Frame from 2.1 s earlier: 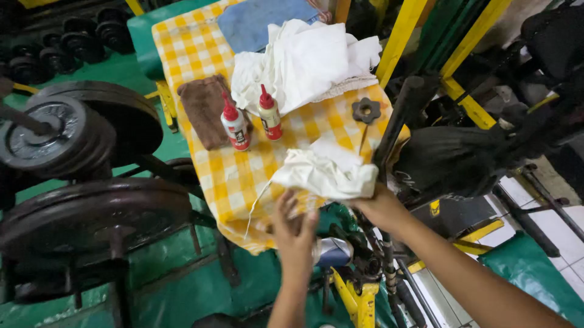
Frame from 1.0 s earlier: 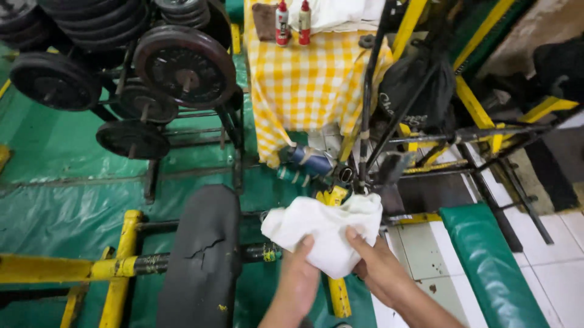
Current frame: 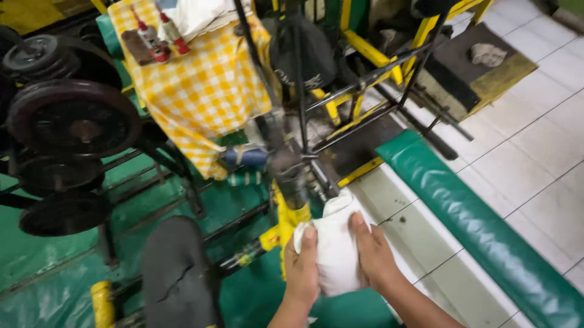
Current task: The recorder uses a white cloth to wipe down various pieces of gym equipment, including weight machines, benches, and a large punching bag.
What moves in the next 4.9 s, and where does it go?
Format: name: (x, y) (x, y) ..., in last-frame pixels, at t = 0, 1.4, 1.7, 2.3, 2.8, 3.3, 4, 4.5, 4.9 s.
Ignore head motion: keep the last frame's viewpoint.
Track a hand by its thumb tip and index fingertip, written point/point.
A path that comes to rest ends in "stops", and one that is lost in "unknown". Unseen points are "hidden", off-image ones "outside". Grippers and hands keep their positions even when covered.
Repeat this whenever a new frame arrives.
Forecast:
white cloth with loose string: (334, 244) (521, 131) (529, 139) (549, 93) outside outside outside outside outside
left hand: (310, 230)/(322, 226) (514, 106)/(496, 101) (519, 126)/(502, 119) (532, 82)/(517, 82) outside (538, 36)/(518, 32) outside outside outside
right hand: (358, 217)/(343, 230) (540, 137)/(544, 119) (543, 144)/(551, 122) (569, 93)/(567, 73) outside outside outside outside outside

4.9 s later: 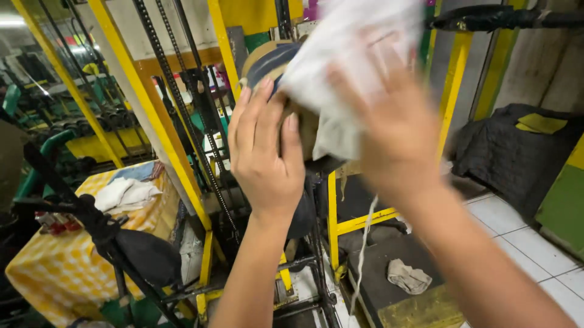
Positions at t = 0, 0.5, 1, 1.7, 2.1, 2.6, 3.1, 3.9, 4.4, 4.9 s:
white cloth with loose string: (351, 59) (361, 68) (387, 84) (327, 66) (395, 122) (370, 133) (337, 83) (358, 92) (338, 73) (334, 61)
left hand: (288, 115)/(279, 88) (287, 119)/(278, 93) (273, 117)/(268, 96) (285, 123)/(278, 99) (286, 113)/(279, 89) (287, 106)/(279, 79) (375, 132)/(388, 116) (380, 88)/(358, 69) (355, 71)/(351, 73) (377, 73)/(368, 80)
right hand: (362, 100)/(335, 69) (367, 120)/(344, 60) (391, 166)/(366, 101) (340, 139)/(317, 72) (409, 156)/(404, 114) (378, 159)/(370, 136) (356, 124)/(356, 87) (371, 104)/(364, 81) (349, 101)/(348, 80) (365, 90)/(364, 73)

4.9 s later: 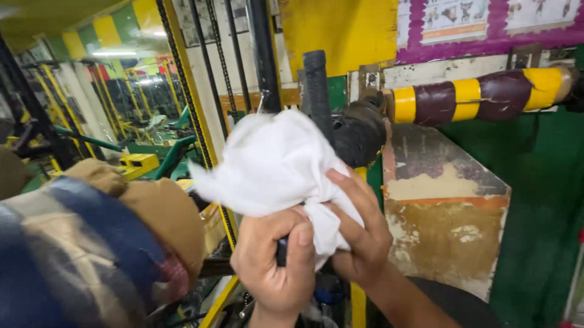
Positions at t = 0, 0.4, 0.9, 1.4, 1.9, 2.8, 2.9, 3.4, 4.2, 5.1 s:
white cloth with loose string: (278, 173) (383, 148) (342, 164) (294, 254) (295, 245) (287, 243) (302, 265) outside outside outside
left hand: (304, 219)/(301, 220) (310, 224)/(308, 222) (303, 215)/(303, 216) (302, 285)/(286, 259) (270, 276)/(245, 241) (288, 293)/(276, 255) (298, 304)/(283, 262) outside/(336, 285) outside outside
right hand: (333, 216)/(324, 196) (390, 181)/(391, 152) (367, 204)/(349, 178) (319, 287)/(303, 266) (312, 260)/(305, 234) (301, 271)/(282, 237) (321, 290)/(309, 259) outside outside outside

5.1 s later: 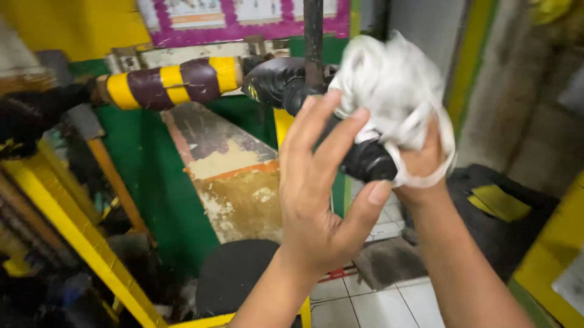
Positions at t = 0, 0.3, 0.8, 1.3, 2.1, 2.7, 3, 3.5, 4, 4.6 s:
white cloth with loose string: (391, 91) (367, 108) (356, 59) (337, 87) (357, 47) (408, 60) (366, 52) (365, 68) (337, 66) (341, 50)
left hand: (387, 180)/(360, 126) (393, 164)/(368, 137) (393, 96)/(366, 95) (405, 91)/(382, 87) (337, 42)/(340, 31) (389, 84)/(380, 75) (376, 54)/(390, 26) (361, 60)/(361, 33) (360, 43)/(358, 26) (351, 44)/(343, 26)
right hand: (368, 135)/(394, 89) (388, 128)/(383, 92) (374, 79)/(358, 53) (351, 116)/(338, 94) (369, 55)/(365, 30) (417, 65)/(411, 46) (370, 59)/(373, 39) (360, 62)/(363, 53) (332, 69)/(329, 57) (342, 56)/(333, 36)

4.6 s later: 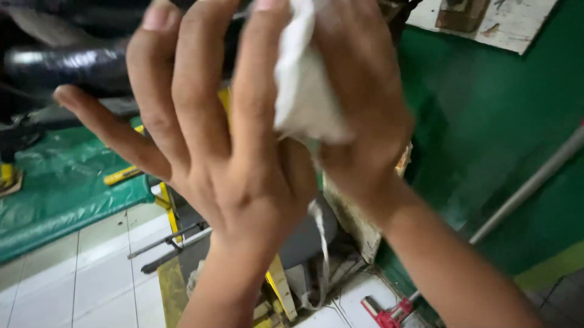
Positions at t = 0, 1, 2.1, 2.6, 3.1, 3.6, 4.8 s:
white cloth with loose string: (306, 87) (353, 53) (370, 35) (346, 46) (344, 76) (383, 83) (275, 193)
left hand: (252, 95)/(265, 7) (281, 92)/(305, 34) (261, 113)/(290, 63) (262, 138)/(262, 62) (227, 150)/(229, 80) (219, 145)/(237, 82) (267, 214)/(255, 189)
right hand: (287, 107)/(309, 26) (344, 80)/(373, 25) (363, 31)/(376, 22) (378, 70)/outside (403, 107)/(372, 19) (385, 106)/(418, 62) (288, 216)/(270, 208)

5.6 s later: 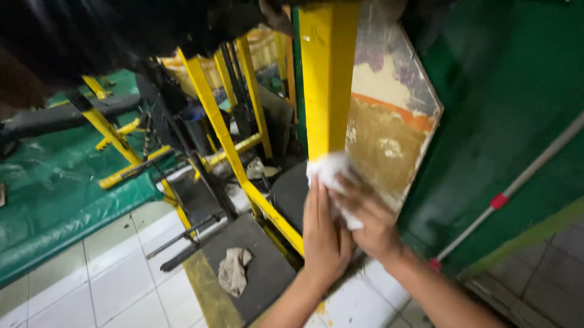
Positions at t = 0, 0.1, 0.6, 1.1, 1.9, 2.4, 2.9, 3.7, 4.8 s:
white cloth with loose string: (333, 182) (335, 145) (329, 182) (314, 121) (344, 207) (318, 222) (344, 225) (346, 179) (341, 123)
left hand: (333, 215)/(318, 177) (336, 194)/(314, 149) (351, 214)/(317, 184) (340, 166)/(302, 126) (281, 200)/(280, 184) (285, 214)/(298, 197) (313, 232)/(312, 199) (332, 179)/(324, 171) (365, 207)/(332, 148)
right hand: (344, 203)/(333, 189) (341, 171)/(333, 156) (344, 210)/(339, 188) (321, 174)/(331, 144) (369, 209)/(356, 201) (344, 226)/(335, 220) (337, 237)/(349, 207) (342, 198)/(350, 172) (329, 169)/(345, 137)

